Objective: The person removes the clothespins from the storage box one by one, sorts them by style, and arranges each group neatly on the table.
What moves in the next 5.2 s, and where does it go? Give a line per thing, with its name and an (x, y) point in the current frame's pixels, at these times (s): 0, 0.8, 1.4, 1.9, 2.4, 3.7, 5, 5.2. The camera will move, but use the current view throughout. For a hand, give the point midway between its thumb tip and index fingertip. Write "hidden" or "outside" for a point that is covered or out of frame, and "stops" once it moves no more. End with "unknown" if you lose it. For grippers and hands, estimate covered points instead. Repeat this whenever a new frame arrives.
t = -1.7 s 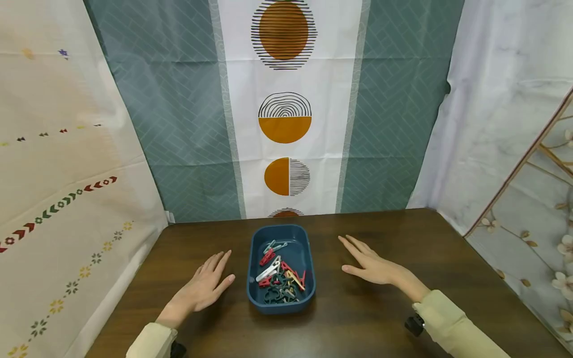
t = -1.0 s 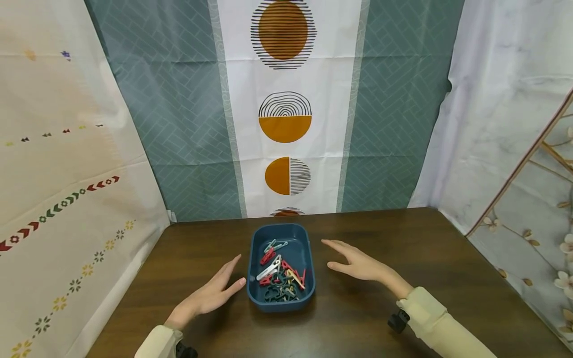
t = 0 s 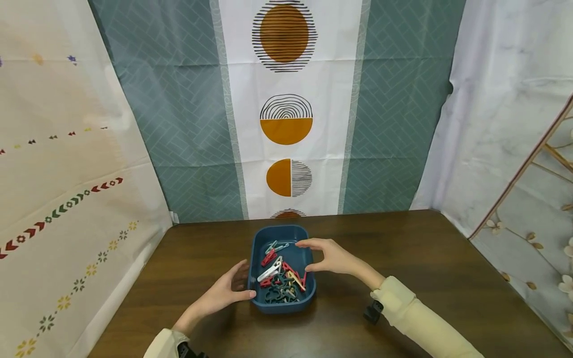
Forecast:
dark green plastic clip: (280, 281) (280, 281) (280, 281) (282, 276) (292, 257) (330, 242) (338, 248) (338, 247)
right hand: (297, 257) (283, 275) (280, 280) (280, 273) (293, 256) (331, 244) stops

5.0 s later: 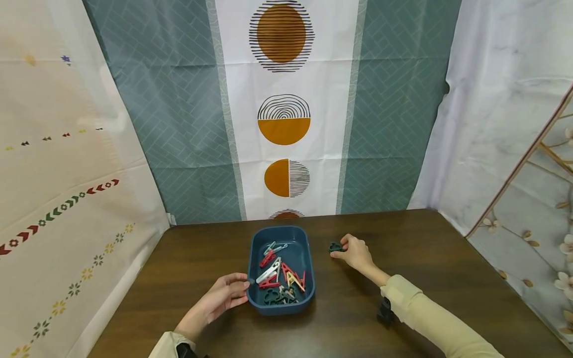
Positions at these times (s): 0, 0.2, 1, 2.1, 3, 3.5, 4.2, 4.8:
right hand: (334, 249) (333, 245) (305, 245) (283, 278) (284, 298) (279, 293) (274, 284) (269, 285)

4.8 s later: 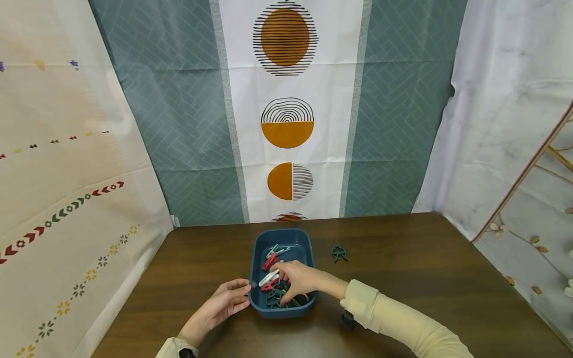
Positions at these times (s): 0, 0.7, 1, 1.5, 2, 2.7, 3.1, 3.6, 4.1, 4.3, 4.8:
dark green plastic clip: (281, 288) (281, 283) (284, 280) (295, 270) (310, 263) (325, 259) (337, 260) (345, 257) (354, 254) (356, 253) (359, 254)
right hand: (271, 288) (272, 280) (278, 278) (291, 270) (305, 261) (321, 257) (332, 258) (342, 257) (350, 253) stops

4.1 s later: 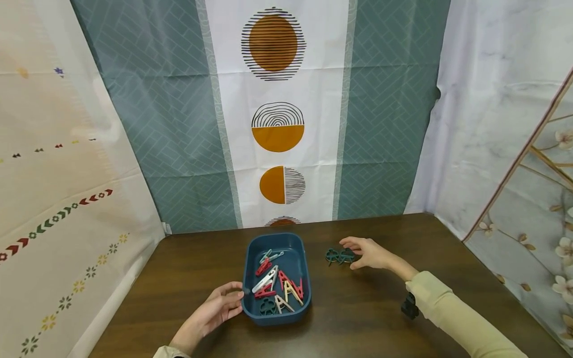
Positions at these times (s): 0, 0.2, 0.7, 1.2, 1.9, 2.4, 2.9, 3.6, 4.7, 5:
right hand: (343, 255) (345, 254) (347, 254) (344, 252) (336, 246) (322, 247) (311, 250) (298, 258) (275, 284) (271, 292)

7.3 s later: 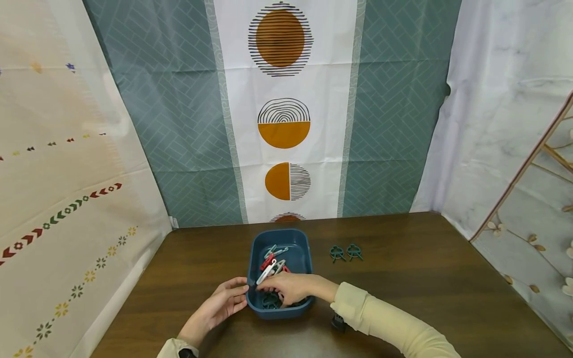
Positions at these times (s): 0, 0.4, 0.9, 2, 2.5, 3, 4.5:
dark green plastic clip: (270, 300) (271, 296) (275, 287) (299, 270) (309, 265) (321, 261) (352, 254)
right hand: (265, 300) (263, 296) (270, 290) (294, 272) (306, 264) (316, 259) (351, 252)

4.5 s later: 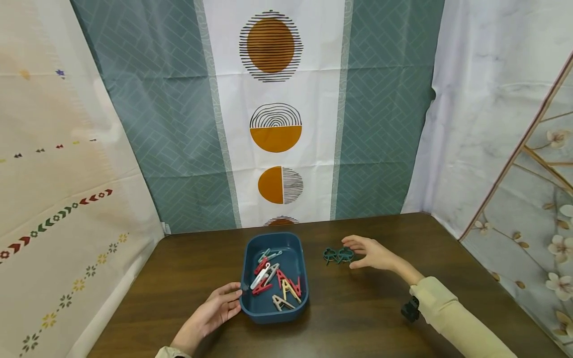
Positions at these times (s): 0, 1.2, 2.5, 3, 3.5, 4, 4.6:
dark green plastic clip: (345, 256) (364, 254) stops
right hand: (344, 253) (362, 251) (359, 251) (349, 240) (331, 245) (317, 247) (296, 253)

